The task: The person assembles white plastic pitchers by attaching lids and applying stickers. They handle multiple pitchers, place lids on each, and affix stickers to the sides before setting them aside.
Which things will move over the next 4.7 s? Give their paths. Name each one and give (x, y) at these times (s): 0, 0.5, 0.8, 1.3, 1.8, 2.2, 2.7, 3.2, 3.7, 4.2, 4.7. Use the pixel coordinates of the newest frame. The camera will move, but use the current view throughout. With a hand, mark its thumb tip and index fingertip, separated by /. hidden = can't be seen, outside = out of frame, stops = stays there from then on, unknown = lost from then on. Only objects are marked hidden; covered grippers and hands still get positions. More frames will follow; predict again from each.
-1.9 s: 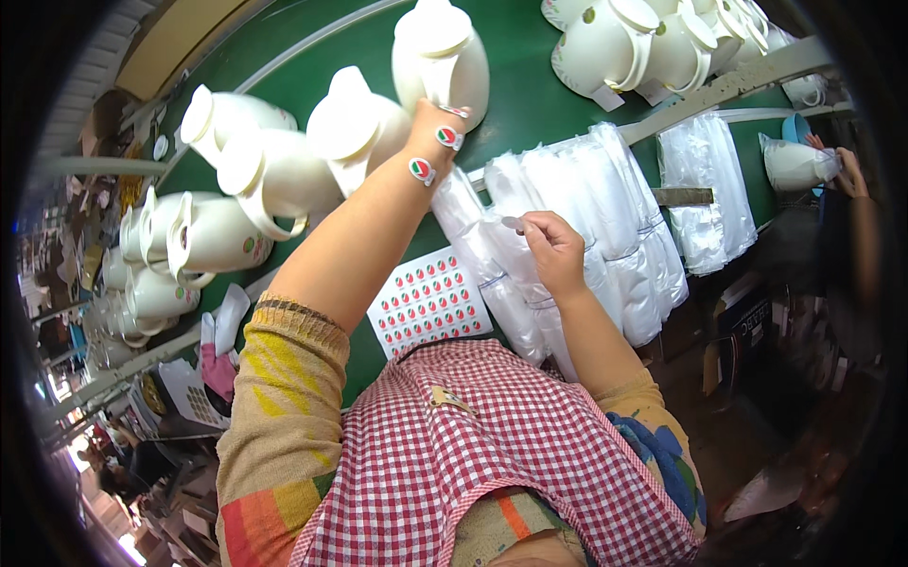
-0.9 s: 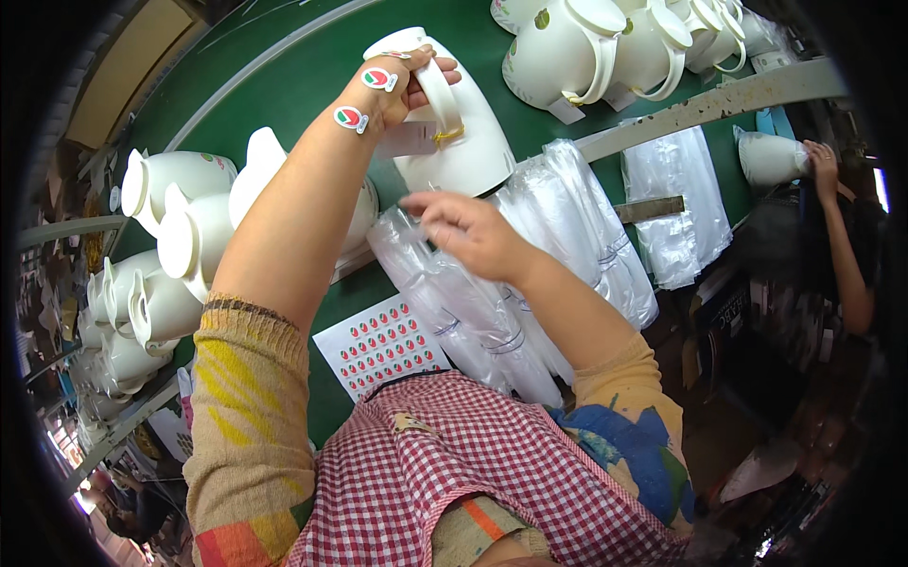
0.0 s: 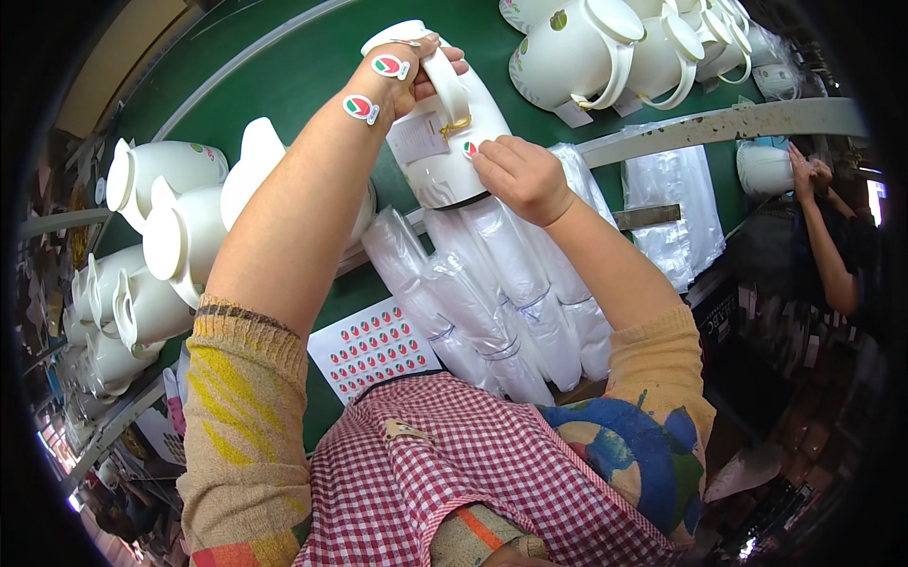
white plastic pitcher: (443, 120) (455, 111) outside stops
white plastic pitcher: (261, 164) (261, 164) (261, 164) (261, 164) (261, 164) (299, 201) (323, 145) (363, 131) (362, 131) (365, 134) (416, 62)
red and green sticker: hidden hidden (484, 37) (494, 74) (422, 231) (400, 280) (416, 225) (391, 176) (385, 169) (396, 169) hidden
red and green sticker: (389, 65) (401, 59) (470, 63) (474, 111) (399, 138) (338, 166) (271, 205) (287, 117) (308, 112) (319, 118) (460, 179)
red and green sticker: (360, 108) (368, 98) (447, 79) (431, 149) (359, 306) (291, 380) (263, 248) (275, 169) (299, 163) (312, 170) (429, 207)
left hand: (432, 36)/(440, 43) (460, 36)/(464, 35) (501, 29)/(494, 12) (517, 59)/(496, 32) (455, 177)/(432, 114) (288, 251)/(265, 228) (288, 125)/(294, 133) (311, 64)/(319, 75) (312, 64)/(323, 74) (316, 69)/(323, 80) (479, 87)/(476, 92)
right hand: (488, 170)/(483, 159) (510, 150)/(526, 108) (531, 219)/(531, 210) (533, 183)/(524, 165) (443, 239)/(433, 239) (421, 293)/(423, 291) (435, 244)/(427, 234) (399, 186)/(397, 190) (394, 168)/(395, 179) (400, 179)/(435, 195) (533, 174)/(532, 199)

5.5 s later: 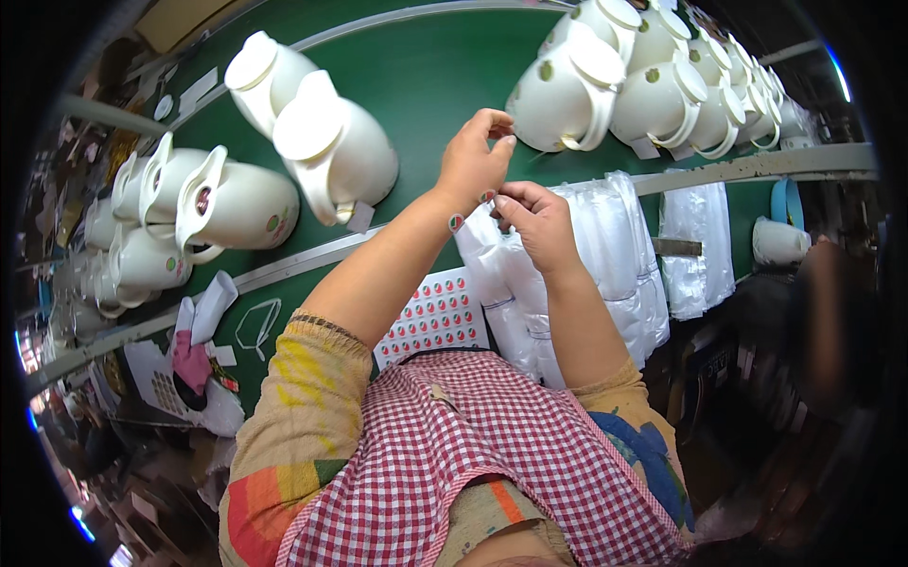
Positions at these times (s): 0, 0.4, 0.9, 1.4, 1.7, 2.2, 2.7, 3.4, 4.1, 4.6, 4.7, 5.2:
white plastic pitcher: (336, 149) (336, 149) (354, 151) (386, 148) (385, 149) (387, 152) (395, 147) (501, 16) (480, 25) stops
white plastic pitcher: (270, 81) (270, 81) (270, 81) (270, 81) (270, 81) (270, 81) (270, 81) (270, 81) (270, 81) (299, 83) (311, 81) (364, 107)
red and green sticker: (488, 197) (424, 239) (374, 300) (416, 202) (415, 187) (417, 185) (420, 185) hidden hidden hidden hidden hidden
red and green sticker: (455, 223) (396, 232) (319, 247) (339, 173) (337, 176) (340, 179) (337, 170) (475, 92) (402, 173) (415, 200) (417, 200) (397, 229)
left hand: (510, 140)/(507, 124) (401, 171)/(402, 159) (360, 141)/(371, 135) (378, 84)/(388, 85) (369, 85)/(377, 85) (372, 85)/(376, 88) (394, 83)/(397, 81) (520, 48)/(507, 33) (441, 81)/(439, 60) (306, 99)/(275, 90) (320, 85)/(287, 87) (347, 49)/(358, 48)
right hand: (497, 198)/(491, 190) (440, 246)/(441, 248) (389, 299)/(390, 298) (428, 205)/(427, 211) (425, 192)/(425, 199) (418, 192)/(424, 204) (443, 168)/(462, 189) (509, 207)/(508, 216) (407, 173)/(406, 178) (425, 207)/(425, 208) (428, 207)/(428, 208) (407, 231)/(408, 233)

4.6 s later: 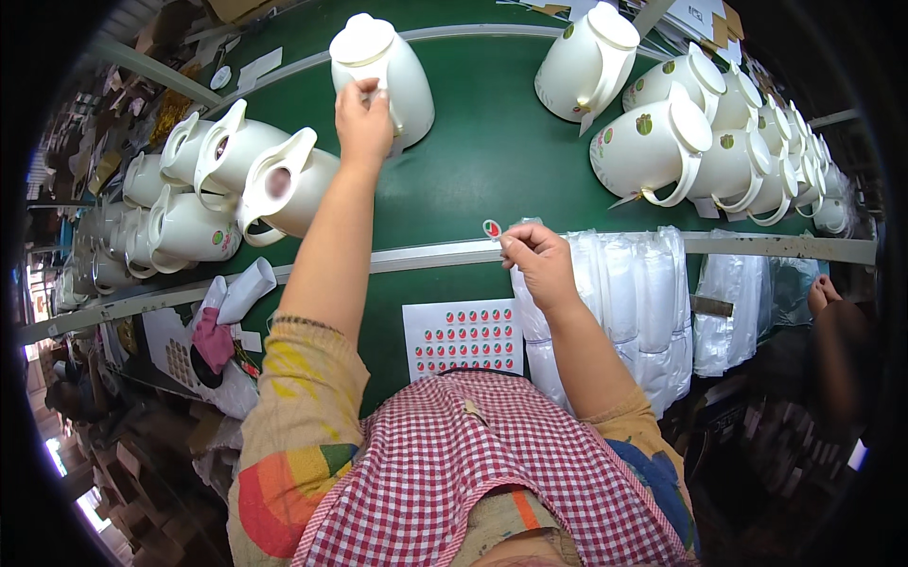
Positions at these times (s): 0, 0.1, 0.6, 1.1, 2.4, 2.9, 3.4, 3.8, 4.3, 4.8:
white plastic pitcher: (386, 82) (398, 83) (451, 123) (486, 160) (487, 162) (494, 112) (503, 32) (523, 40) stops
red and green sticker: (492, 228) (494, 228) (469, 254) (513, 196) (511, 185) (526, 150) hidden hidden hidden hidden
left hand: (392, 101)/(360, 84) (408, 89)/(373, 83) (446, 60)/(455, 60) (479, 80)/(485, 83) (477, 86)/(481, 87) (519, 68)/(518, 64) (544, 66)/(527, 50) (276, 382)/(276, 379) (350, 478)/(338, 475) (357, 449)/(350, 455)
right hand: (501, 238)/(501, 238) (504, 238)/(503, 239) (479, 257)/(479, 259) (525, 199)/(523, 205) (518, 198)/(536, 209) (575, 191)/(578, 215) (582, 276)/(582, 284) (473, 296)/(479, 300) (325, 444)/(323, 436) (361, 423)/(340, 410)

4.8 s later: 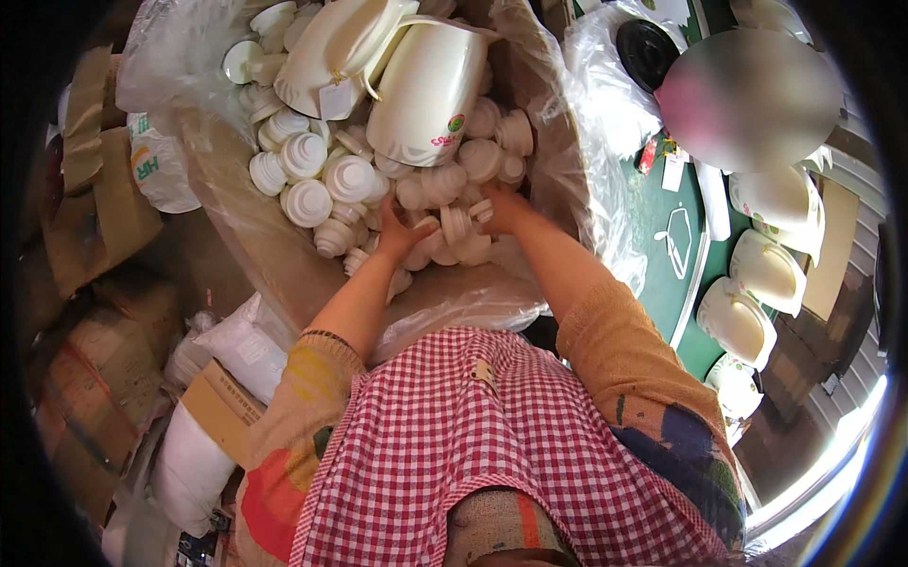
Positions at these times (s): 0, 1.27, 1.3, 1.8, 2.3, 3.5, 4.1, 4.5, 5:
white plastic screw lid: hidden (457, 202) (457, 202) (469, 202) (477, 193) (771, 439) (794, 449) (826, 387) (816, 371)
white plastic screw lid: hidden hidden hidden hidden hidden (779, 386) (805, 397) (826, 320) (818, 316)
white plastic screw lid: hidden hidden hidden hidden hidden (742, 385) (771, 391) (794, 316) (784, 297)
left hand: (433, 221)/(395, 190) (438, 183)/(454, 194) (437, 185)/(455, 195) (443, 189)/(457, 190) (447, 187)/(444, 172) (770, 401)/(780, 352) (796, 420)/(813, 371) (822, 335)/(826, 296) (817, 307)/(812, 298)
right hand: (478, 228)/(479, 184) (482, 159)/(473, 175) (480, 161)/(471, 174) (464, 175)/(454, 182) (448, 204)/(445, 186) (767, 390)/(774, 376) (786, 392)/(798, 394) (814, 312)/(826, 311) (809, 306)/(811, 303)

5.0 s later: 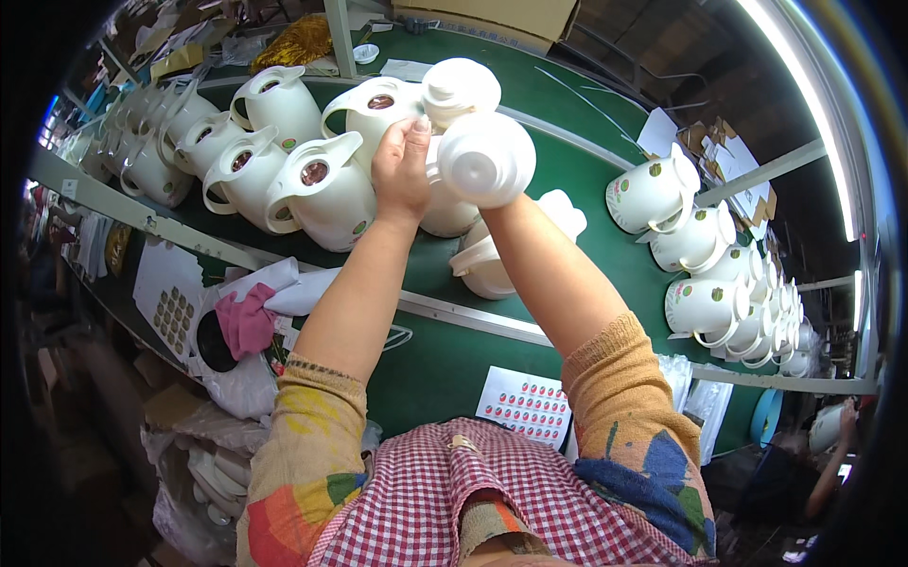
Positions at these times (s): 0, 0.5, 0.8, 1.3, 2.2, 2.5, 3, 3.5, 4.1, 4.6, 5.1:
white plastic pitcher: (494, 262) (494, 262) (494, 262) (494, 262) (494, 262) (494, 262) (494, 262) (525, 251) stops
white plastic screw lid: (485, 159) (428, 306) (428, 306) (428, 306) (448, 247) (403, 280) (234, 153) hidden hidden hidden hidden
white plastic screw lid: (460, 91) (398, 102) (483, 107) (400, 59) (382, 89) (382, 89) (382, 89) hidden hidden hidden hidden
white plastic screw lid: (439, 172) (409, 201) (439, 223) (344, 198) (310, 159) (310, 159) (310, 159) hidden hidden hidden hidden
white plastic screw lid: (558, 215) (558, 215) (558, 215) (554, 222) (548, 234) (547, 238) (550, 230) (560, 233) (563, 233) stops
left hand: (422, 117)/(428, 114) (369, 184)/(384, 175) (395, 216)/(407, 209) (291, 171)/(292, 168) (450, 289)/(473, 250) (420, 301)/(418, 263) (243, 144)/(218, 116) (514, 279)/(507, 235) (520, 276)/(512, 235) stops
right hand: (437, 126)/(442, 110) (412, 117)/(415, 127) (491, 129)/(477, 136) (419, 70)/(425, 70) (546, 259)/(540, 197) (544, 262)/(543, 200) (546, 255)/(546, 190) (565, 263)/(531, 216) (571, 262)/(532, 226) (571, 267)/(549, 203) (575, 266)/(539, 215)

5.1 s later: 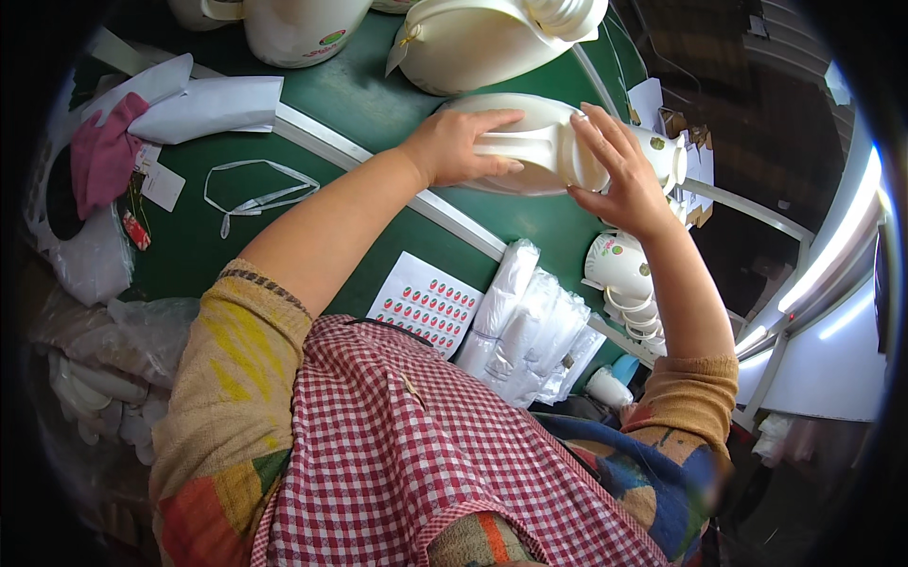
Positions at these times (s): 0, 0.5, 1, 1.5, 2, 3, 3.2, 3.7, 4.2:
white plastic pitcher: (518, 143) (525, 146) (526, 148) (526, 153) (526, 171) (539, 180) stops
white plastic pitcher: (485, 43) (485, 43) (485, 43) (485, 43) (485, 43) (492, 58) (487, 59) (499, 62) (499, 62)
white plastic screw lid: (587, 152) (589, 153) (585, 151) (586, 161) (601, 180) (606, 193) stops
white plastic screw lid: (567, 14) (567, 14) (567, 14) (567, 14) (567, 14) (571, 46) (564, 47) (578, 50) (575, 52)
left hand: (508, 169)/(518, 116) (511, 169)/(519, 119) (504, 167)/(512, 117) (509, 168)/(515, 120) (526, 240)/(524, 173) (507, 85)/(501, 38) stops
right hand: (573, 186)/(575, 114) (613, 159)/(617, 129) (578, 183)/(598, 115) (564, 188)/(571, 124) (570, 160)/(600, 136) (549, 89)/(550, 9) (543, 90)/(544, 10) (600, 39)/(630, 8) (581, 55)/(593, 22)

